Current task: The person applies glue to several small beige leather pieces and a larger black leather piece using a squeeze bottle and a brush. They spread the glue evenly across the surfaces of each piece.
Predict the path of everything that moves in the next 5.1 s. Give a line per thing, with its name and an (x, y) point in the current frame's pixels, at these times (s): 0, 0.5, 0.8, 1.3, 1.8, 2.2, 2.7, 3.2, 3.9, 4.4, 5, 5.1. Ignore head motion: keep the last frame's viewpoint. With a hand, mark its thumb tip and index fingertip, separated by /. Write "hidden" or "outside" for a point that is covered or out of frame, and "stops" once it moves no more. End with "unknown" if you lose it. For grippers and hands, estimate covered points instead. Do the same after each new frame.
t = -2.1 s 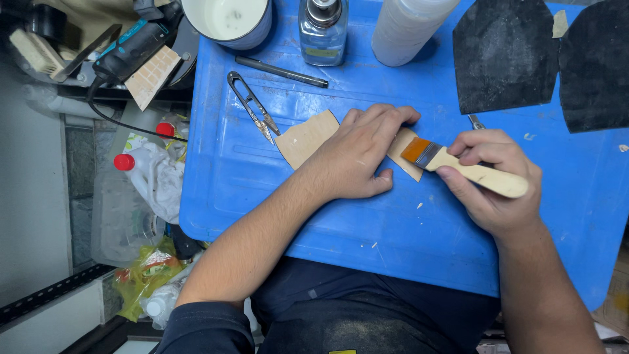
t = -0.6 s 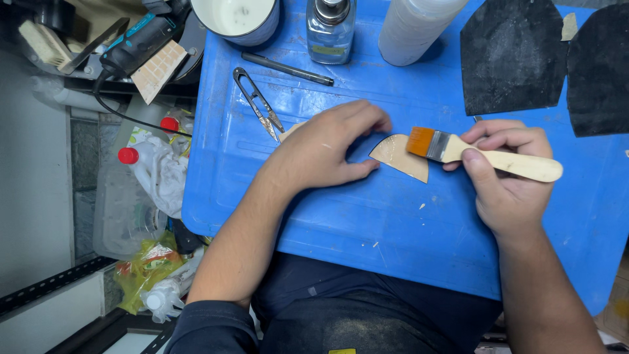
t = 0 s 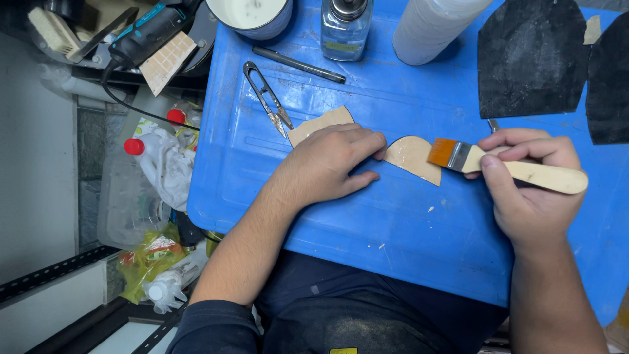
wooden-handled brush with orange bristles: (503, 167) (465, 183) (473, 178) (487, 183) (487, 163) (482, 154) (503, 156) (528, 154) (525, 160) (527, 157) (541, 153) (541, 150)
semicircular beige leather piece: (414, 158) (418, 156) (417, 155) (426, 151) (418, 138) (410, 133) (418, 135) (419, 136) (420, 137) (422, 137) (415, 137) (415, 137)
left hand: (375, 181)/(380, 155) (387, 184)/(404, 146) (399, 193)/(432, 126) (394, 195)/(387, 175) (375, 128)/(393, 126) (374, 121)/(374, 119) (395, 153)/(415, 119) (396, 154)/(415, 119) (396, 154)/(414, 117) (396, 155)/(415, 122) (364, 138)/(365, 132) (360, 129)/(358, 129)
right hand: (488, 155)/(509, 153) (444, 181)/(465, 172) (456, 178)/(472, 169) (470, 181)/(488, 175) (471, 165)/(490, 151) (468, 159)/(483, 144) (489, 156)/(508, 148) (505, 146)/(524, 145) (506, 136)/(516, 147) (517, 139)/(530, 148) (546, 136)/(559, 144) (544, 133)/(556, 141)

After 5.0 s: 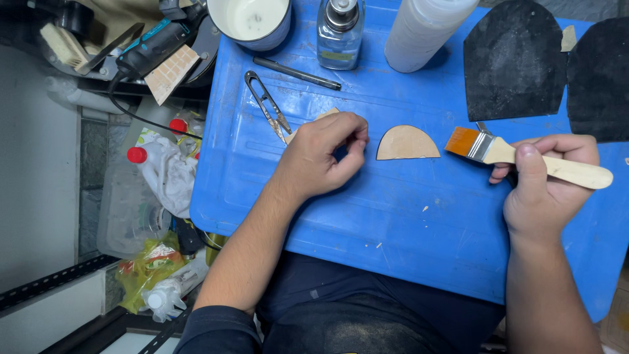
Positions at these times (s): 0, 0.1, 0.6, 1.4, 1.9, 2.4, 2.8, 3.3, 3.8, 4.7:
wooden-handled brush with orange bristles: (526, 159) (525, 156) (510, 154) (497, 151) (465, 160) (504, 148) (551, 139) (560, 94) (474, 115) (478, 112)
semicircular beige leather piece: (408, 144) (408, 144) (408, 144) (408, 148) (404, 149) (406, 141) (434, 137) (450, 135) (410, 149) (412, 150)
left hand: (359, 146)/(360, 140) (355, 138)/(353, 138) (351, 140)/(341, 145) (381, 159)/(376, 155) (412, 194)/(376, 156) (446, 177)/(399, 136) (431, 176)/(420, 130) (470, 158)/(446, 122) (428, 180)/(400, 135) (426, 183)/(401, 140)
right hand: (529, 143)/(542, 150) (527, 140)/(538, 148) (511, 142)/(523, 146) (500, 168)/(493, 138) (455, 165)/(451, 141) (487, 149)/(507, 138) (525, 140)/(538, 131) (532, 103)/(539, 91) (452, 124)/(463, 110) (456, 120)/(467, 106)

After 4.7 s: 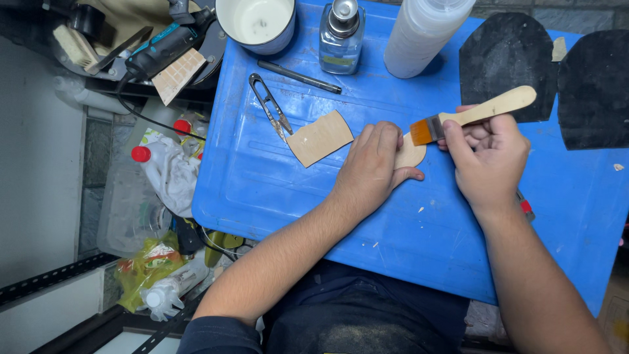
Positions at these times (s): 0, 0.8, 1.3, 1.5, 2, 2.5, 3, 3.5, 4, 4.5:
wooden-handled brush with orange bristles: (473, 114) (471, 163) (415, 154) (372, 138) (472, 104) (480, 124) (484, 144) (530, 140) (519, 136) (518, 140)
semicircular beige leather piece: (410, 151) (403, 155) (385, 157) (339, 144) (311, 120) stops
rectangular beige leather piece: (319, 138) (323, 138) (295, 147) (257, 157) (369, 171) (386, 152) stops
white glue squeeze bottle: (426, 32) (426, 32) (426, 32) (426, 32) (426, 32) (441, 17) (473, 89) (521, 96) (485, 105) (480, 105)
left hand: (423, 182)/(399, 140) (309, 156)/(308, 142) (310, 167)/(282, 125) (227, 149)/(265, 135) (384, 190)/(359, 155) (457, 58)/outside (472, 141)/(429, 54) (403, 145)/(399, 131) (362, 161)/(364, 142) (360, 165)/(347, 153)
right hand: (451, 122)/(462, 108) (461, 153)/(441, 157) (397, 180)/(409, 126) (356, 159)/(370, 108) (444, 109)/(441, 100) (454, 116)/(456, 115) (558, 96)/(470, 94) (547, 107)/(524, 108) (480, 110)/(494, 97) (462, 112)/(481, 107)

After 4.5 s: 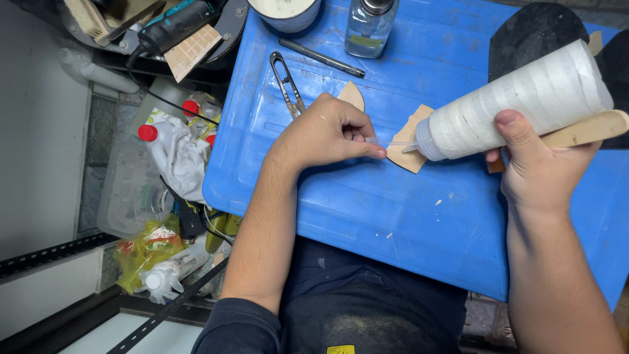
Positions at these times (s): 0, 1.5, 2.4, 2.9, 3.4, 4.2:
wooden-handled brush with orange bristles: (556, 141) (605, 138) (563, 135) (585, 132) (578, 132) (507, 146)
white glue squeeze bottle: (513, 104) (564, 94) (515, 99) (548, 90) (541, 93) (500, 78)
left hand: (383, 158)/(369, 145) (418, 149)/(392, 150) (397, 135)/(369, 147) (420, 135)/(406, 138) (421, 133)/(409, 132) (519, 115)/(443, 6)
right hand: (500, 108)/(518, 105) (549, 91)/(588, 79) (508, 101)/(535, 88) (566, 89)/(562, 85) (566, 86)/(557, 85) (565, 96)/(498, 86)

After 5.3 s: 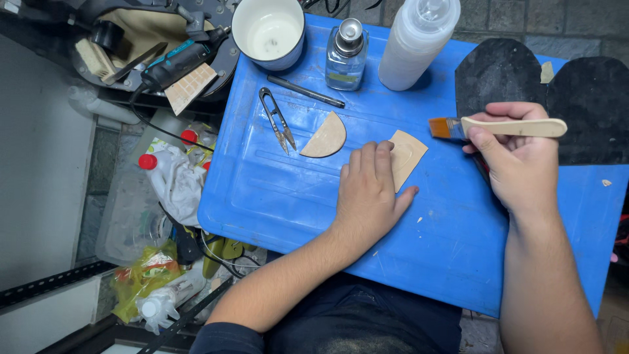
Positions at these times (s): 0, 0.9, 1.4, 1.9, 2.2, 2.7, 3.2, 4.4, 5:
wooden-handled brush with orange bristles: (495, 128) (473, 113) (449, 133) (481, 141) (502, 141) (483, 152) (500, 152) (485, 157) (480, 156)
rectangular beige leather piece: (404, 158) (395, 159) (393, 162) (398, 167) (399, 169) (405, 171) stops
left hand: (413, 191)/(387, 140) (382, 185)/(372, 145) (387, 190)/(370, 152) (405, 199)/(380, 158) (400, 206)/(383, 148) (388, 202)/(395, 140) (397, 208)/(397, 146) (384, 195)/(416, 130) (395, 207)/(390, 137)
right hand: (476, 127)/(492, 111) (449, 116)/(468, 112) (434, 134)/(452, 123) (460, 140)/(483, 132) (474, 138)/(504, 132) (459, 147)/(482, 139) (464, 147)/(487, 143) (463, 158)/(481, 152) (459, 155)/(476, 148)

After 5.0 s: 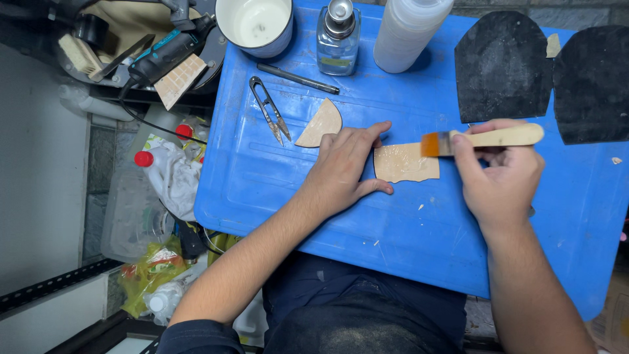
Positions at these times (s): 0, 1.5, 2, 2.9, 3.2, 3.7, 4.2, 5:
wooden-handled brush with orange bristles: (482, 140) (482, 129) (466, 136) (474, 144) (468, 143) (476, 144) (485, 131) (473, 158)
rectangular beige leather piece: (406, 163) (395, 152) (391, 151) (405, 157) stops
left hand: (394, 197)/(386, 124) (403, 189)/(364, 129) (407, 185)/(360, 128) (396, 213)/(390, 105) (413, 215)/(402, 108) (413, 213)/(396, 113) stops
right hand: (460, 139)/(477, 132) (452, 118)/(467, 122) (447, 133)/(463, 129) (453, 145)/(471, 137) (445, 143)/(462, 137) (454, 146)/(472, 135) (455, 123)/(469, 126) (453, 160)/(471, 149)

